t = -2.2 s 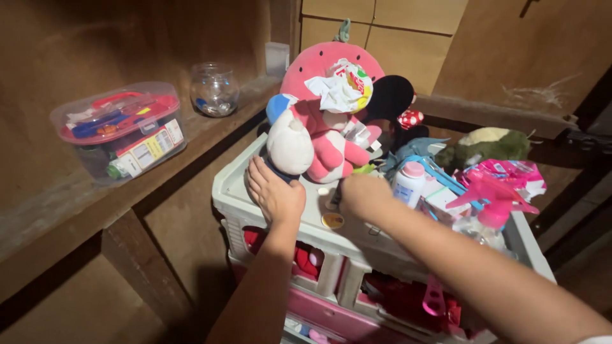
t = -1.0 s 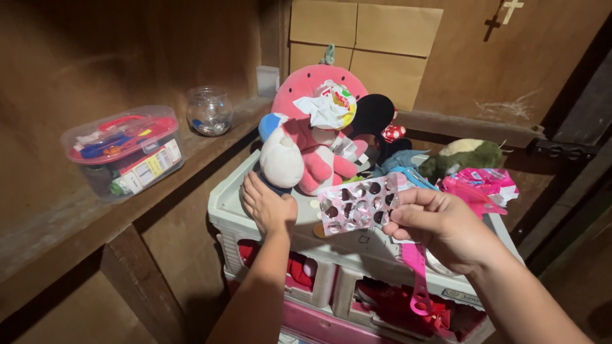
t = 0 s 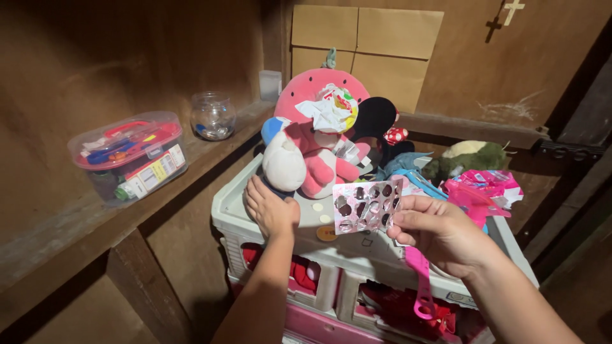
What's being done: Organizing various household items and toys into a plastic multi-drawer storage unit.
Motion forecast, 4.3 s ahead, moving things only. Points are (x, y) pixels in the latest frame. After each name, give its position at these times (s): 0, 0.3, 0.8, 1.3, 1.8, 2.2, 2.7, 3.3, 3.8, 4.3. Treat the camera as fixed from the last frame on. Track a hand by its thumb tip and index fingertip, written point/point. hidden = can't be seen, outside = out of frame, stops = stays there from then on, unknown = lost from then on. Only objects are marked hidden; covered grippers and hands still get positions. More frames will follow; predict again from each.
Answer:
foil pill blister pack: (367, 206) (367, 207) (370, 198) (240, 133) (129, 117) (136, 113) stops
white powder bottle with pink cap: (391, 198) (391, 198) (391, 198) (391, 198) (391, 198) (391, 198) (391, 198) (392, 205) (336, 176) (348, 189)
white and navy plush toy: (283, 164) (282, 164) (284, 164) (280, 173) (271, 166) (280, 163) stops
left hand: (284, 197)/(252, 176) (284, 197)/(251, 175) (285, 197)/(253, 176) (287, 194)/(251, 179) (275, 201)/(241, 179) (281, 181)/(255, 172) (284, 193)/(254, 171) stops
right hand: (402, 214)/(394, 210) (402, 216)/(396, 212) (401, 211)/(394, 206) (267, 137)/(268, 133) (119, 154)/(111, 137) (210, 169)/(202, 135) (351, 226)/(356, 217) (377, 184)/(387, 162) (336, 177)/(339, 157) (357, 173)/(380, 147)

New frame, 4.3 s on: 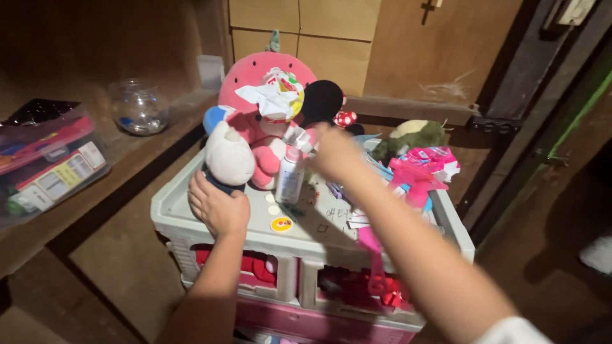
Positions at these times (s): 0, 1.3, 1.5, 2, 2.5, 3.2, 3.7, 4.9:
clear spray bottle with pink trigger: (416, 196) (242, 189) (245, 184) (239, 185) stops
clear pouch with blue trim: (375, 170) (375, 170) (375, 170) (375, 170) (379, 180) (359, 221) (422, 270) outside
white and navy plush toy: (229, 158) (207, 160) (218, 162) stops
left hand: (231, 191)/(198, 171) (193, 191)/(165, 168) (185, 195)/(162, 177) (293, 202)/(291, 193) (361, 249)/(342, 216) (276, 167)/(305, 174) (366, 239)/(367, 226) (268, 321)/(248, 279)
right hand: (307, 164)/(328, 137) (238, 161)/(248, 151) (240, 160)/(249, 154) (366, 196)/(385, 189) (358, 196)/(364, 191) (391, 233)/(395, 229) (400, 235)/(389, 231) (342, 300)/(350, 302)

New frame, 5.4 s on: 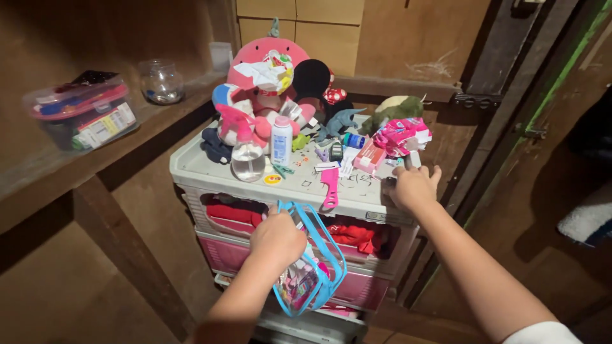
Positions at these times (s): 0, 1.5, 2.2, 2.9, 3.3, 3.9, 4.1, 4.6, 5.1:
clear pouch with blue trim: (306, 260) (326, 245) (330, 249) (321, 239) (307, 214) (297, 212) (297, 210) (293, 210) (287, 221)
pink comb: (330, 187) (333, 219) hidden hidden hidden (275, 218) stops
small dark green bottle: (336, 152) (336, 152) (336, 152) (336, 152) (322, 149) (304, 144) (298, 148) stops
small blue jar with teal lid: (353, 140) (353, 140) (353, 140) (353, 140) (353, 140) (353, 140) (353, 140) (347, 143) (309, 160)
white hair clip: (401, 201) (401, 201) (388, 197) hidden hidden hidden hidden hidden hidden
left hand: (297, 232)/(285, 221) (300, 220)/(283, 199) (299, 224)/(293, 209) (292, 221)/(284, 205) (277, 223)/(275, 205) (276, 227)/(271, 210) (276, 228)/(272, 209) (278, 228)/(270, 208) (275, 229)/(265, 208)
right hand: (387, 189)/(396, 174) (353, 211)/(356, 200) (404, 221)/(391, 205) (333, 167)/(337, 168) (326, 157)/(335, 153) (303, 149)/(311, 145) (297, 156)/(305, 148) (355, 146)/(358, 141) (311, 171)/(315, 151)

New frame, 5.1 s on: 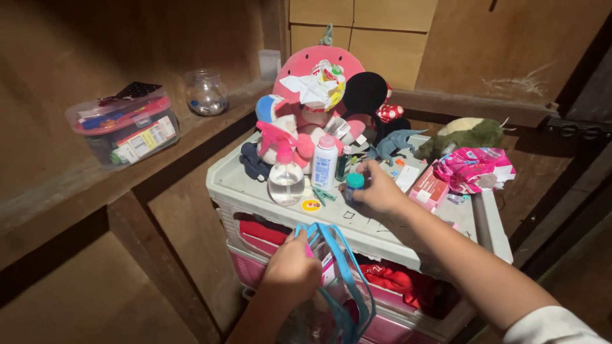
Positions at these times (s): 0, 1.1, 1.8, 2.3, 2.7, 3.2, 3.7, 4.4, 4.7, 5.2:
clear pouch with blue trim: (333, 284) (329, 280) (337, 271) (341, 268) stops
blue-grey toy dinosaur: (394, 144) (394, 144) (394, 144) (394, 144) (394, 144) (394, 144) (394, 144) (394, 144) (394, 144) (379, 150)
left hand: (309, 262)/(300, 233) (307, 255)/(301, 228) (313, 238)/(310, 215) (318, 235)/(322, 218) (319, 235)/(325, 218) (321, 237)/(313, 213) (321, 236)/(313, 210) (318, 242)/(310, 211) (322, 238)/(316, 212) (319, 239)/(318, 219)
right hand: (353, 194)/(360, 172) (338, 181)/(342, 175) (360, 208)/(358, 204) (376, 177)/(376, 175) (391, 165)/(390, 161) (389, 174)/(388, 169) (365, 182)/(361, 178) (381, 179)/(377, 175) (367, 196)/(362, 196) (381, 160)/(380, 150)

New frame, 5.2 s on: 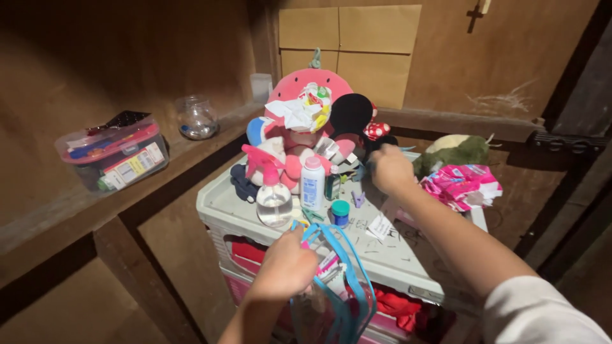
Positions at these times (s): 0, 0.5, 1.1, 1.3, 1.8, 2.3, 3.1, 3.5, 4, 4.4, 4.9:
clear pouch with blue trim: (333, 286) (339, 282) (345, 280) (344, 282) (343, 290) (346, 300) (348, 301) (359, 295) (360, 290) (359, 283) (352, 285)
pink comb: hidden (312, 249) (314, 249) (315, 249) (317, 248) (327, 262) (327, 265) (340, 258) (339, 260) (337, 260) (331, 263)
bright pink plastic packet: (462, 186) (462, 186) (462, 186) (462, 186) (462, 186) (440, 182) (372, 177) stops
flat pink box: (418, 209) (418, 209) (418, 209) (418, 209) (418, 209) (418, 209) (420, 205) (391, 203) (392, 216) stops
green plush turtle: (453, 153) (453, 153) (453, 153) (453, 153) (453, 153) (453, 153) (453, 153) (453, 153) (446, 156) (442, 150) (404, 135)
left hand: (305, 257)/(307, 236) (313, 257)/(305, 229) (313, 259)/(307, 229) (315, 263)/(309, 234) (319, 256)/(312, 223) (319, 263)/(318, 230) (318, 270)/(315, 232) (334, 262)/(331, 229) (336, 262)/(327, 229) (332, 263)/(324, 230) (321, 260)/(319, 229)
right hand: (376, 173)/(375, 164) (368, 169)/(369, 153) (379, 159)/(382, 147) (382, 177)/(383, 172) (358, 220)/(355, 215) (451, 190)/(449, 172) (397, 198)/(430, 179) (371, 207)/(395, 188) (437, 174)/(471, 162) (442, 166)/(466, 165) (432, 116)/(420, 132)

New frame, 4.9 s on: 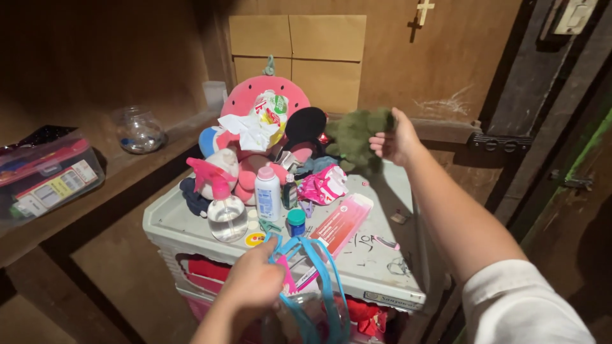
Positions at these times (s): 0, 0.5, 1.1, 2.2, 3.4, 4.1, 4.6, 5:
clear pouch with blue trim: (309, 294) (312, 298) (310, 298) (327, 322) (315, 311) (304, 309) (290, 301) (263, 301)
pink comb: (287, 273) (289, 270) (289, 268) (309, 277) (298, 276) (281, 283) (266, 278) hidden
green plush turtle: (360, 138) (376, 143) stops
small pink hair clip: (386, 243) (386, 243) (386, 243) hidden (374, 234) hidden hidden hidden
left hand: (275, 272)/(275, 239) (279, 266)/(279, 234) (276, 271)/(278, 236) (296, 273)/(298, 235) (284, 273)/(288, 239) (267, 284)/(268, 248) (253, 277)/(253, 246) (220, 284)/(225, 243)
right hand: (386, 118)/(377, 134) (368, 187)/(371, 179) (396, 218)/(387, 204) (335, 257)/(331, 251) (380, 237)/(394, 234) (370, 191)/(378, 183) (362, 178)/(368, 178) (244, 260)/(246, 257)

